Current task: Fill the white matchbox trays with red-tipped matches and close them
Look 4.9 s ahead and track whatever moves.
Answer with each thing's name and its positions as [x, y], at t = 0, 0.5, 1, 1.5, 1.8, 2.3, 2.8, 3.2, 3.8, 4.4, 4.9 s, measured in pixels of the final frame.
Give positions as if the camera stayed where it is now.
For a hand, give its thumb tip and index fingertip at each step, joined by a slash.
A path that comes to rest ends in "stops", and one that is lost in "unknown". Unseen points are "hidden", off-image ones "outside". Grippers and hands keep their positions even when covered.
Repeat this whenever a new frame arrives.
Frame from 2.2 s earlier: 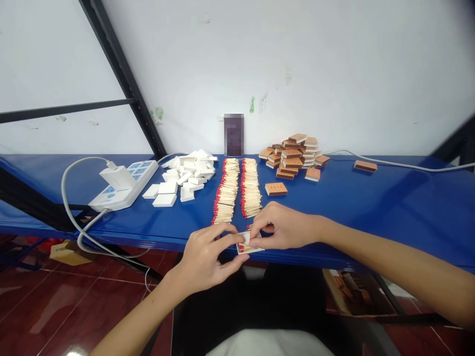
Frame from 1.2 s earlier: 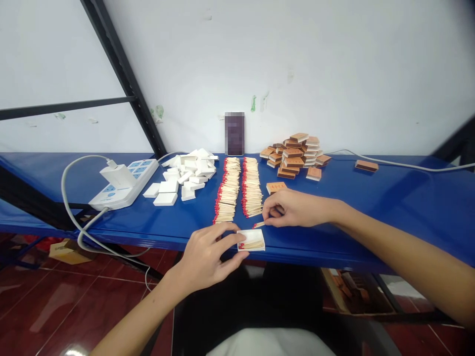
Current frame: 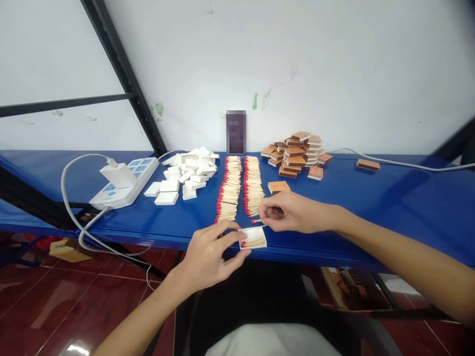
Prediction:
red-tipped match: [260, 221] [259, 221] [260, 222] [260, 223] [258, 221] [258, 217] [261, 217] [259, 216] [252, 231] hidden hidden
left hand: [246, 249]/[246, 239] [245, 247]/[247, 236] [247, 251]/[247, 243] [246, 251]/[247, 241] [246, 251]/[246, 241] [246, 246]/[247, 235] [247, 246]/[247, 230] [247, 244]/[247, 228] [244, 240]/[248, 229] [244, 247]/[248, 237] [245, 248]/[247, 238]
right hand: [268, 226]/[269, 226] [269, 222]/[268, 222] [267, 224]/[266, 224] [267, 223]/[264, 222] [266, 218]/[268, 222] [266, 215]/[267, 217] [270, 216]/[273, 217] [265, 217]/[267, 217] [262, 230]/[265, 234] [266, 214]/[262, 215] [264, 216]/[260, 217]

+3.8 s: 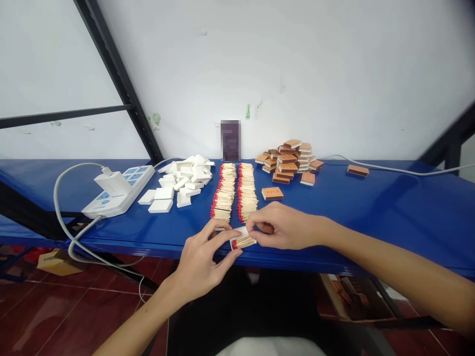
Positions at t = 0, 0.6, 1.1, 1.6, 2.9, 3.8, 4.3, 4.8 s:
right hand: [255, 236]/[257, 240] [260, 220]/[255, 222] [257, 222]/[254, 224] [259, 227]/[256, 229] [256, 220]/[256, 227] [255, 221]/[263, 230] [255, 223]/[251, 227] [259, 228]/[253, 230]

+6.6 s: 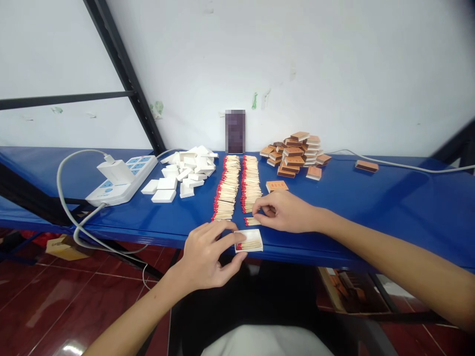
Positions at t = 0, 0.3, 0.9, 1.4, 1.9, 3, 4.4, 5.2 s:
right hand: [259, 218]/[256, 221] [259, 224]/[243, 220] [259, 224]/[246, 223] [262, 213]/[254, 216] stops

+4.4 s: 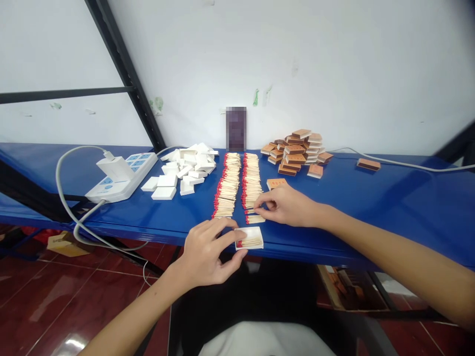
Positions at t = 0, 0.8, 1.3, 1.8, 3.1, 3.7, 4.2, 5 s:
right hand: [258, 211]/[255, 214] [258, 211]/[255, 215] [257, 213]/[254, 217] [260, 216]/[253, 223] [260, 219]/[254, 220] [258, 224]/[253, 217] [257, 223]/[254, 216] [261, 215]/[261, 217]

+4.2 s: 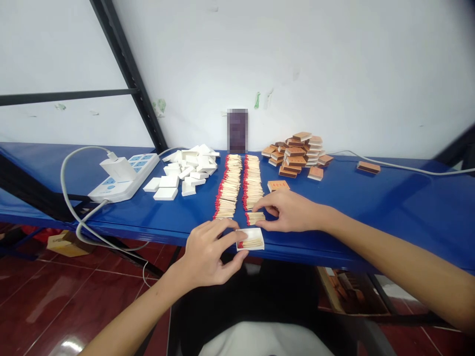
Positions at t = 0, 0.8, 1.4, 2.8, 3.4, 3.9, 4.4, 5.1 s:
bunch of red-tipped matches: [255, 218] [256, 216] [259, 215] [252, 232] stops
left hand: [242, 249]/[247, 239] [243, 249]/[246, 239] [245, 244]/[246, 228] [246, 244]/[246, 230] [246, 244]/[245, 225] [246, 243]/[245, 224] [247, 243]/[245, 231] [246, 245]/[247, 229]
right hand: [258, 224]/[255, 218] [262, 217]/[262, 218] [266, 221]/[264, 221] [260, 232]/[252, 228] [258, 224]/[259, 228] [257, 228]/[257, 230] [257, 235]/[263, 230] [253, 228]/[253, 229]

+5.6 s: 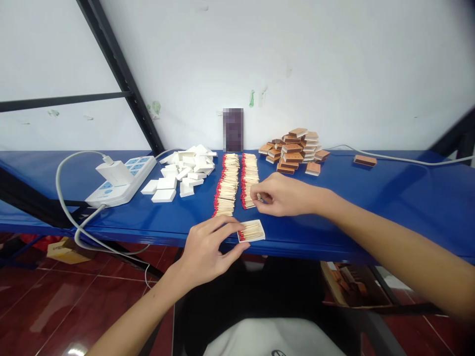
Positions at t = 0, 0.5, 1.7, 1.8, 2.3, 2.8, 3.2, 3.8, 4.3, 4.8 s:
right hand: [261, 206]/[260, 210] [258, 207]/[258, 210] [259, 208]/[260, 212] [258, 209]/[259, 213] [252, 214]/[258, 212] [254, 214]/[257, 216] [255, 212]/[258, 216] [255, 210]/[259, 214] [254, 219]/[258, 215] [253, 215]/[258, 214]

